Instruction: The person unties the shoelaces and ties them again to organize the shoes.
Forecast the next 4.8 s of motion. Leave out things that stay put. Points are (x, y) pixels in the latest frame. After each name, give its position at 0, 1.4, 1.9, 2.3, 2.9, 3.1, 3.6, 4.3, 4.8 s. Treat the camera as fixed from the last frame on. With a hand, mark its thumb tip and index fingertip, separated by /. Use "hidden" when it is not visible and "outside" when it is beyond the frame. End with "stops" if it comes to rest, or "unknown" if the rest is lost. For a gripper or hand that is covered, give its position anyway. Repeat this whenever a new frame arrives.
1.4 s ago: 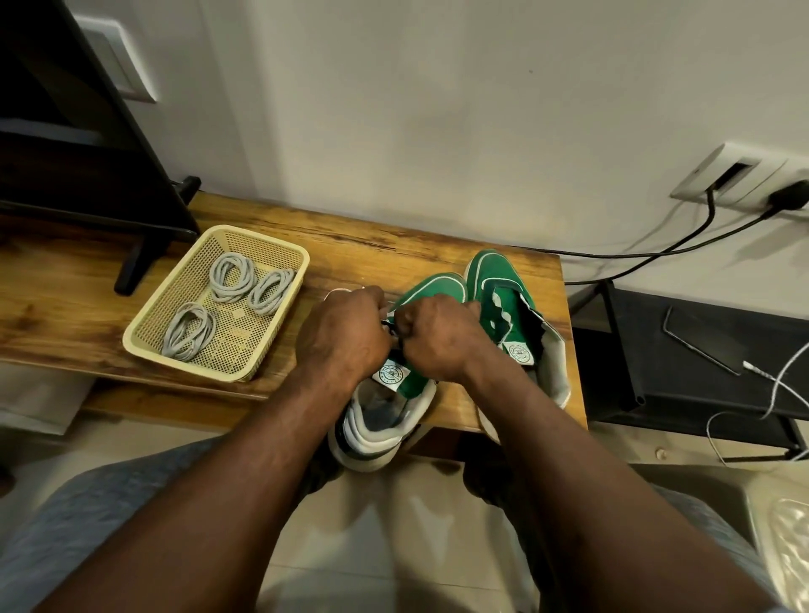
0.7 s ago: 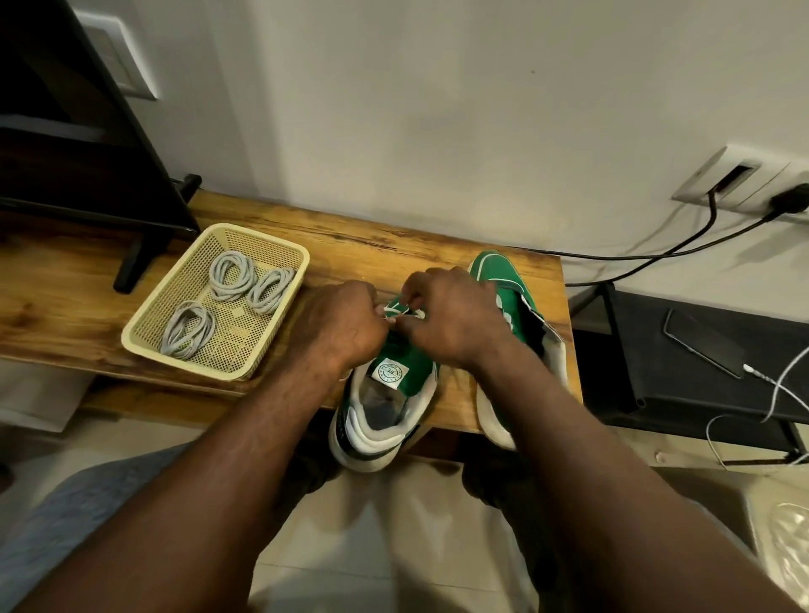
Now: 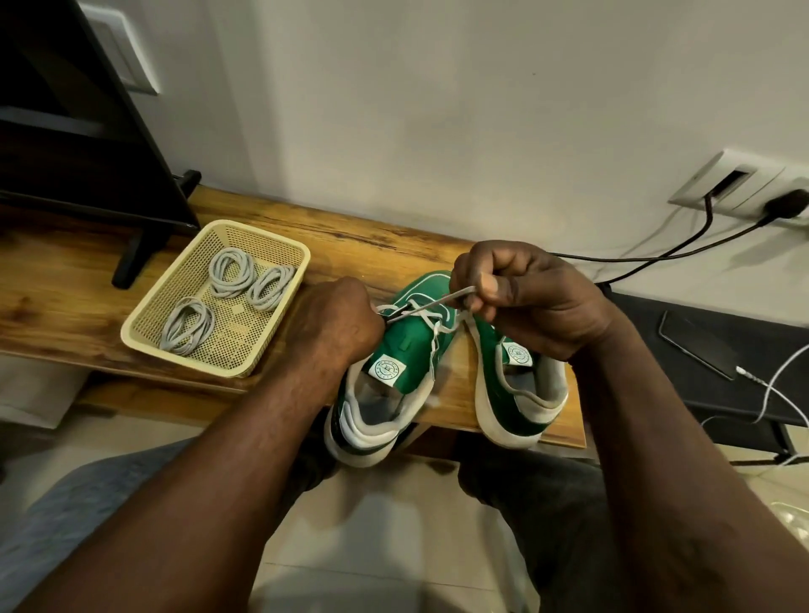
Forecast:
green and white sneaker: (391, 367) (395, 366) (402, 365) (404, 363) (408, 376) (406, 379) (400, 376) (394, 377) (395, 380)
light grey shoelace: (427, 308) (433, 316) (428, 308) (413, 317) (400, 324) (427, 327) (409, 317) (399, 320) (430, 320)
left hand: (372, 313)/(366, 320) (385, 322)/(390, 311) (394, 350)/(426, 305) (407, 349)/(425, 312) (380, 296)/(381, 306) (426, 325)/(400, 328) (400, 266)/(407, 293) (403, 270)/(398, 287) (414, 327)/(407, 324)
right hand: (466, 290)/(471, 299) (452, 286)/(460, 265) (434, 317)/(446, 319) (422, 316)/(446, 308) (441, 334)/(454, 312) (427, 333)/(443, 310) (436, 334)/(445, 311) (428, 333)/(438, 317) (430, 287)/(435, 307)

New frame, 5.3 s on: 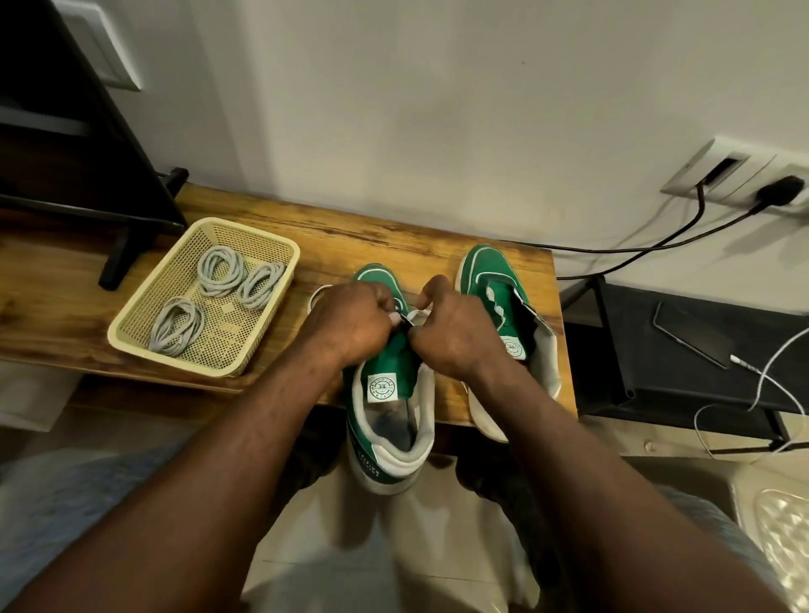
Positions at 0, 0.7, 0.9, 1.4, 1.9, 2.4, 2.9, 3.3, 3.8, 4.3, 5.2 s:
light grey shoelace: (407, 317) (412, 318) (410, 319) (371, 312) (408, 320) (397, 312) (389, 312) (409, 319) (389, 314) (415, 334) (387, 320)
left hand: (397, 315)/(394, 322) (409, 332)/(406, 309) (409, 331)/(400, 318) (351, 225)/(351, 238) (397, 325)/(399, 322) (371, 284)/(369, 255) (383, 318)/(385, 298) (375, 314)/(380, 302) (387, 318)/(388, 305) (374, 315)/(376, 298) (364, 306)/(362, 299)
right hand: (410, 331)/(421, 305) (417, 332)/(431, 300) (413, 329)/(422, 291) (426, 330)/(434, 300) (431, 324)/(432, 316) (431, 325)/(443, 301) (398, 316)/(397, 296) (448, 318)/(429, 325) (404, 317)/(403, 319) (441, 334)/(447, 348) (417, 351)/(414, 351)

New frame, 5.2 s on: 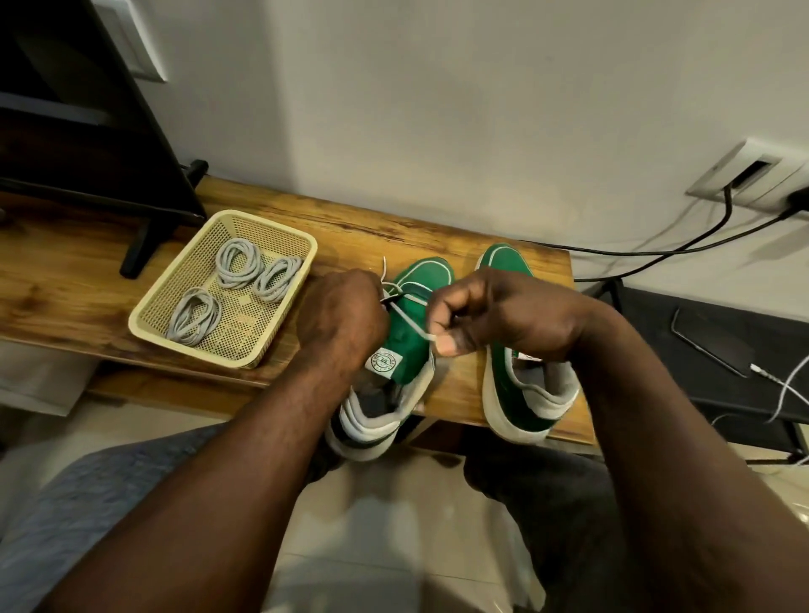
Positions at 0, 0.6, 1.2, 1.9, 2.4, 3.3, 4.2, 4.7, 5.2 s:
green and white sneaker: (392, 359) (393, 364) (393, 364) (402, 368) (402, 373) (402, 375) (397, 381) (393, 380) (390, 374)
light grey shoelace: (407, 316) (399, 307) (441, 308) (423, 308) (422, 314) (419, 308) (423, 307) (411, 306) (423, 312)
left hand: (381, 302)/(379, 295) (391, 310)/(390, 302) (386, 314)/(383, 307) (399, 318)/(416, 284) (412, 328)/(412, 298) (409, 270)/(405, 287) (413, 314)/(408, 308) (397, 309)/(395, 312) (420, 294)/(388, 311)
right hand: (436, 348)/(433, 348) (399, 318)/(418, 326) (451, 301)/(453, 309) (445, 320)/(447, 293) (428, 325)/(445, 311) (434, 321)/(446, 327) (430, 295)/(435, 304) (417, 300)/(446, 273) (425, 324)/(440, 317)

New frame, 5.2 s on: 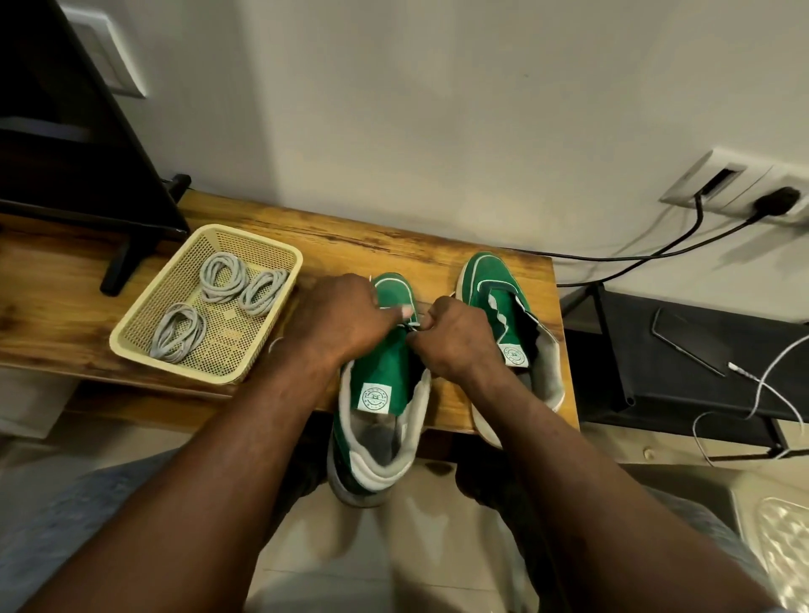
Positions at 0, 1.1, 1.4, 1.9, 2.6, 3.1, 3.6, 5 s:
light grey shoelace: (410, 322) (364, 293) (394, 324) (411, 321) (402, 280) (389, 307) (396, 280) (365, 248)
left hand: (406, 305)/(375, 323) (322, 176)/(303, 219) (389, 323)/(358, 292) (408, 299)/(408, 317) (404, 211)/(420, 240) (384, 330)/(363, 331) (379, 326)/(363, 338) (357, 184)/(358, 236)
right hand: (412, 334)/(427, 326) (417, 333)/(427, 322) (411, 333)/(422, 323) (414, 335)/(422, 325) (384, 316)/(381, 306) (410, 300)/(401, 304) (419, 251)/(417, 272) (392, 327)/(390, 302)

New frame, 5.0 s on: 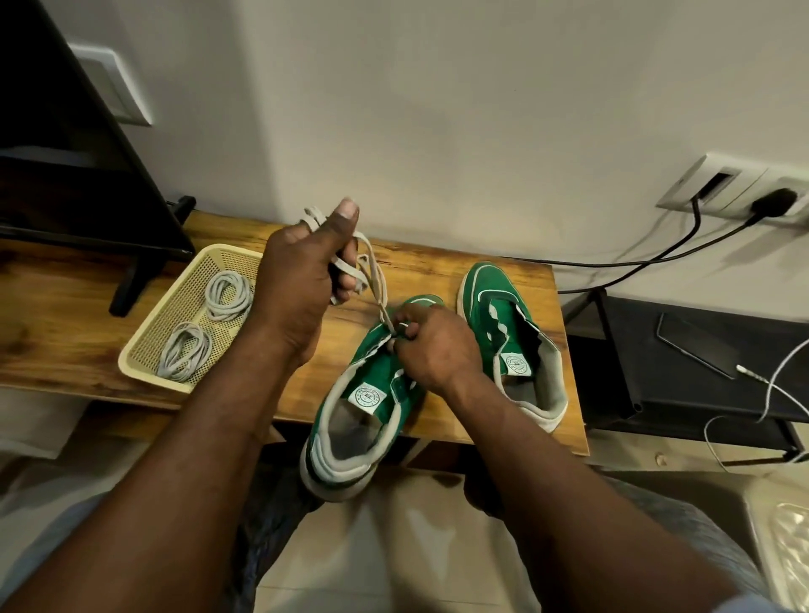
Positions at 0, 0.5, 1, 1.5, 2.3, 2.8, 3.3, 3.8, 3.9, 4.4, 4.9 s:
green and white sneaker: (372, 392) (378, 395) (382, 395) (384, 393) (386, 388) (391, 388) (406, 361) (407, 371) stops
light grey shoelace: (363, 265) (381, 317) (391, 320) (402, 306) (389, 346) (408, 298) (417, 315) (394, 318) (379, 314) (449, 353) (479, 361)
left hand: (354, 204)/(355, 254) (381, 351)/(359, 349) (367, 343)/(356, 342) (388, 335)/(365, 353) (378, 338)/(368, 347) (374, 303)/(351, 325) (381, 351)/(370, 355) (368, 315)/(345, 303) (348, 324)/(316, 285) (432, 360)/(457, 324) (458, 346)/(482, 362)
right hand: (394, 340)/(391, 315) (395, 324)/(401, 334) (405, 330)/(403, 336) (391, 343)/(423, 330) (410, 366)/(406, 374) (475, 240)/(472, 248) (460, 263)/(451, 298) (492, 266)/(473, 300) (479, 283)/(458, 313) (472, 342)/(454, 382) (472, 349)/(439, 327)

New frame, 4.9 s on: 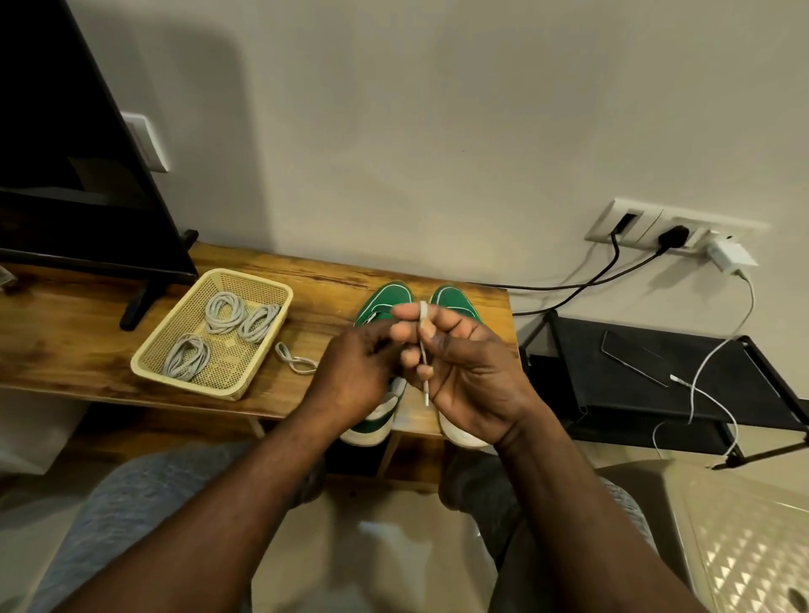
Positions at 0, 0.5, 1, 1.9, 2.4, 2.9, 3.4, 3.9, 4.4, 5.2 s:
light grey shoelace: (423, 341) (423, 325) (398, 305) (377, 321) (397, 327) (406, 321) (411, 307) (371, 329) (435, 299) (427, 306)
left hand: (411, 335)/(427, 345) (414, 344)/(417, 362) (394, 328)/(386, 352) (359, 283)/(364, 303) (394, 318)/(397, 337) (390, 314)/(395, 333) (383, 313)/(387, 335) (374, 303)/(375, 320) (415, 348)/(415, 368) (396, 333)/(398, 354)
right hand: (416, 330)/(392, 314) (440, 279)/(432, 254) (377, 316)/(345, 290) (379, 311)/(367, 349) (408, 289)/(384, 291) (416, 319)/(394, 314) (431, 269)/(389, 305) (371, 314)/(377, 359) (463, 252)/(408, 274) (479, 250)/(404, 282)

